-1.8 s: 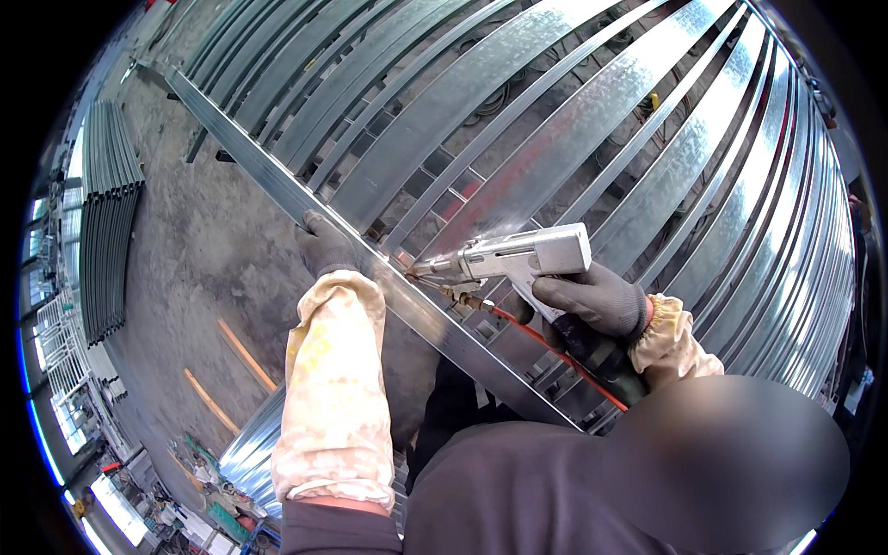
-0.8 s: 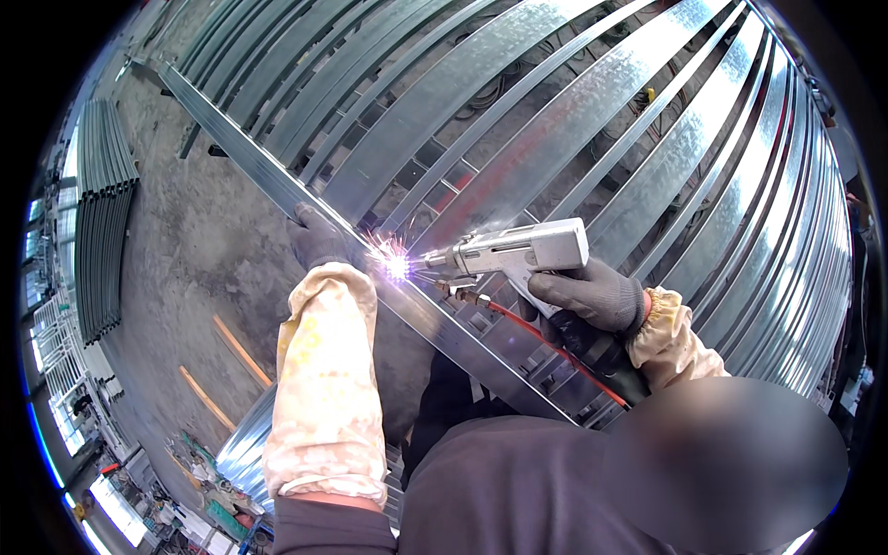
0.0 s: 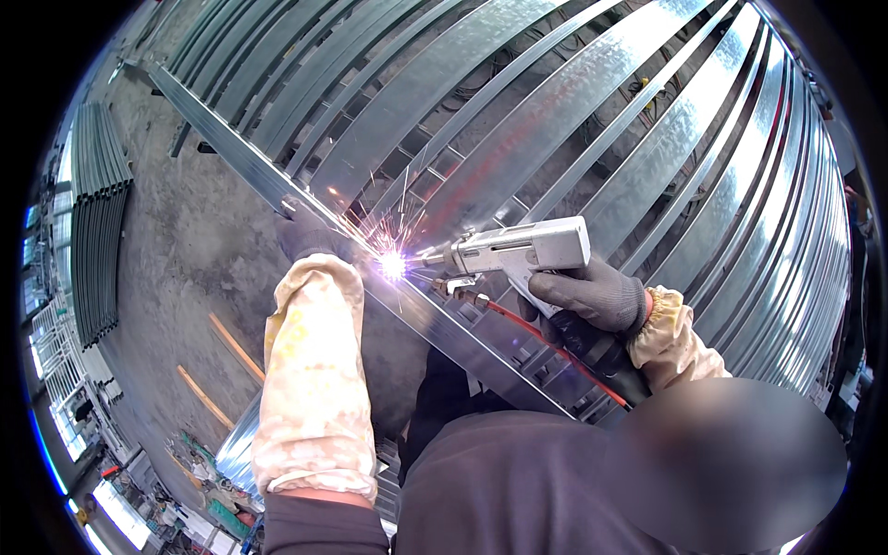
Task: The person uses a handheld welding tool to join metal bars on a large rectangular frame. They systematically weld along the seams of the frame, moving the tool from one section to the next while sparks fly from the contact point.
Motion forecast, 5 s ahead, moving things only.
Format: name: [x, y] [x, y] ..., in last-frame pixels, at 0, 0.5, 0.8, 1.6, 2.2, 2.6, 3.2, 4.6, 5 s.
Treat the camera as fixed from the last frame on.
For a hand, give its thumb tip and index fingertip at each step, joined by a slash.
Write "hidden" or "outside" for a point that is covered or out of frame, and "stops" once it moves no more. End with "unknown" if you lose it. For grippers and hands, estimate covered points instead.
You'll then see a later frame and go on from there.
silver handheld laser welding gun: [516, 254] [524, 260] [523, 264] [539, 274] [544, 284] [549, 288] [752, 373] [650, 320] [572, 306]
left hand: [286, 197]/[293, 212] [287, 194]/[291, 209] [280, 199]/[283, 212] [286, 193]/[292, 212] [283, 188]/[297, 205] [282, 192]/[289, 209] [288, 181]/[291, 199] [433, 325]/[429, 314] [441, 336]/[435, 324]
right hand: [533, 284]/[512, 269] [541, 289]/[518, 277] [542, 295]/[519, 283] [554, 304]/[537, 295] [563, 311]/[540, 305] [564, 318]/[541, 306] [756, 418]/[725, 402] [664, 354]/[629, 321] [586, 336]/[560, 307]

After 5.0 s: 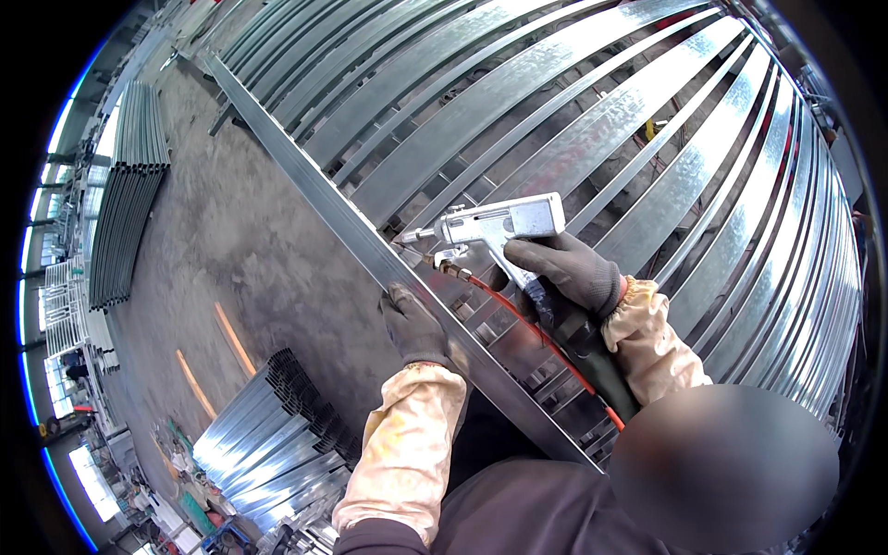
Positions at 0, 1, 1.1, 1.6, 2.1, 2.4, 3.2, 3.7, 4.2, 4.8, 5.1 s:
silver handheld laser welding gun: [497, 229] [497, 232] [498, 232] [501, 235] [507, 240] [521, 249] [526, 261] [525, 263] [531, 267] [538, 275] [539, 279]
right hand: [508, 252]/[492, 239] [506, 253]/[493, 245] [509, 253]/[493, 243] [511, 260]/[496, 248] [515, 265]/[500, 255] [532, 273]/[516, 265] [538, 288]/[523, 286] [538, 291]/[524, 289] [543, 296]/[530, 296] [548, 301]/[538, 313] [549, 308]/[538, 310]

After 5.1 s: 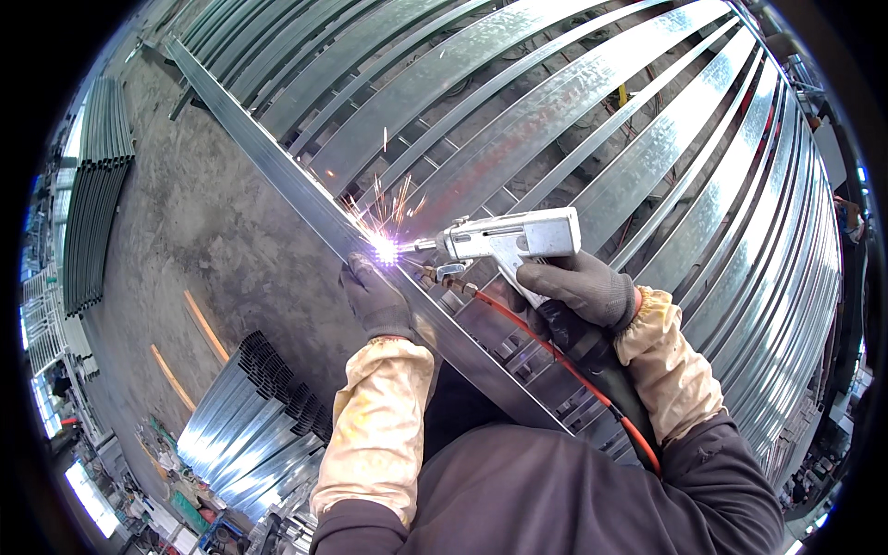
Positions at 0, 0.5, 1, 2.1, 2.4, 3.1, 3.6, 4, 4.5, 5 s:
silver handheld laser welding gun: [508, 243] [516, 249] [521, 256] [532, 271] [534, 273] [554, 292] [552, 291] [557, 294] [560, 299] [575, 311]
right hand: [519, 274]/[508, 277] [527, 278]/[516, 283] [533, 286]/[522, 293] [545, 301]/[530, 302] [546, 303]/[529, 298] [570, 326]/[547, 318] [566, 320]/[547, 319] [570, 325]/[551, 323] [574, 332]/[556, 333] [589, 341]/[566, 333]

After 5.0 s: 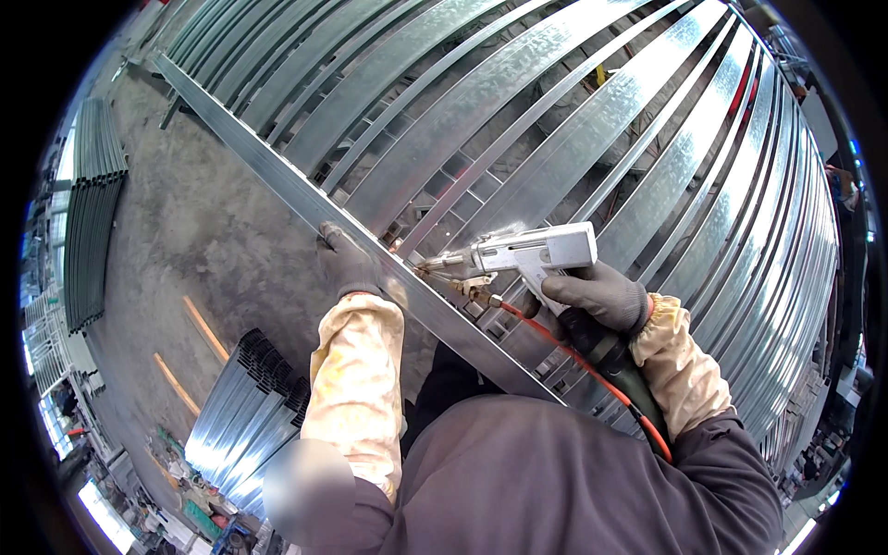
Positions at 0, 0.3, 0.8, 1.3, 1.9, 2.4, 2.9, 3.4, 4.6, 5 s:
silver handheld laser welding gun: [533, 255] [536, 261] [539, 266] [539, 270] [543, 273] [546, 277] [548, 281] [554, 285] [561, 294] [564, 298]
right hand: [548, 282]/[529, 281] [552, 288]/[531, 282] [550, 291]/[531, 287] [549, 298]/[529, 290] [555, 303]/[530, 289] [556, 309]/[534, 297] [561, 315]/[538, 300] [566, 318]/[544, 308] [572, 327]/[552, 316] [573, 328]/[559, 328]

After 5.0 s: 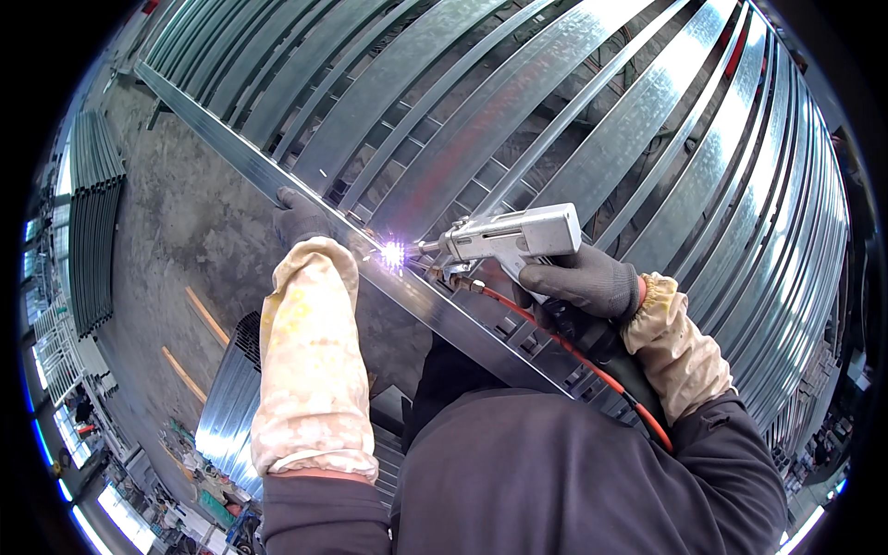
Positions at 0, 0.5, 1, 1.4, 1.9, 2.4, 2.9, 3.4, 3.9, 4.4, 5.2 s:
silver handheld laser welding gun: [512, 241] [517, 247] [522, 252] [524, 240] [498, 226] [494, 225] [494, 227] [499, 230] [503, 233] [508, 236] [514, 243]
left hand: [281, 188]/[289, 209] [282, 191]/[292, 211] [279, 190]/[289, 210] [280, 191]/[292, 212] [282, 191]/[290, 212] [283, 190]/[290, 213] [285, 192]/[300, 211] [286, 193]/[303, 211] [284, 190]/[298, 209] [283, 195]/[303, 212] [287, 191]/[313, 198]
right hand: [522, 274]/[513, 279] [529, 281]/[515, 277] [535, 284]/[517, 282] [539, 276]/[513, 253] [511, 264]/[493, 245] [507, 256]/[491, 249] [506, 258]/[490, 251] [509, 267]/[497, 255] [514, 269]/[501, 261] [520, 271]/[502, 257] [525, 275]/[512, 270]

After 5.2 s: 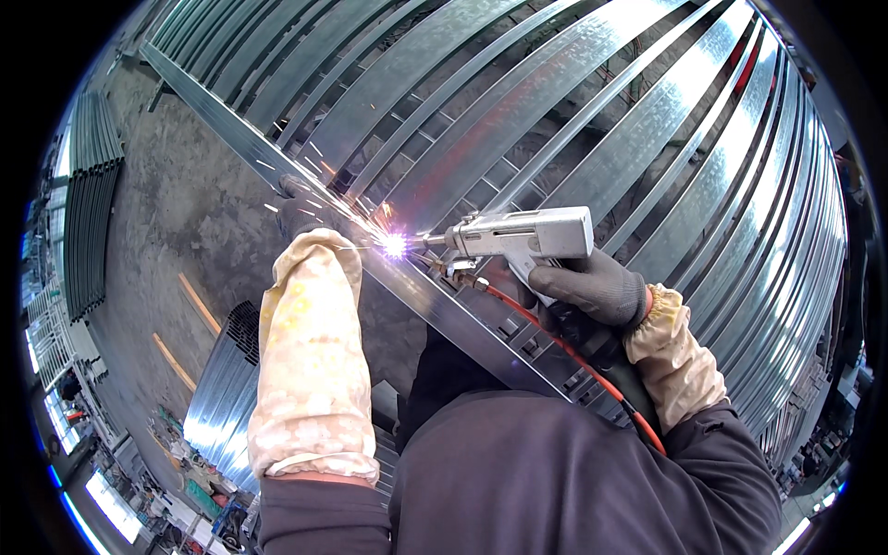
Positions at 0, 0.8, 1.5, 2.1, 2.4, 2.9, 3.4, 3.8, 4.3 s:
silver handheld laser welding gun: [522, 241] [528, 248] [529, 254] [539, 255] [519, 235] [508, 232] [509, 232] stops
left hand: [289, 176]/[314, 186] [287, 170]/[303, 189] [280, 176]/[295, 198] [282, 173]/[289, 195] [284, 178]/[293, 200] [284, 178]/[290, 202] [286, 180]/[298, 202] stops
right hand: [533, 274]/[517, 269] [539, 282]/[520, 271] [543, 288]/[522, 274] [551, 293]/[525, 267] [533, 274]/[507, 248] [519, 272]/[500, 263] [520, 270]/[499, 258] [521, 270]/[501, 258] [524, 271]/[509, 264]

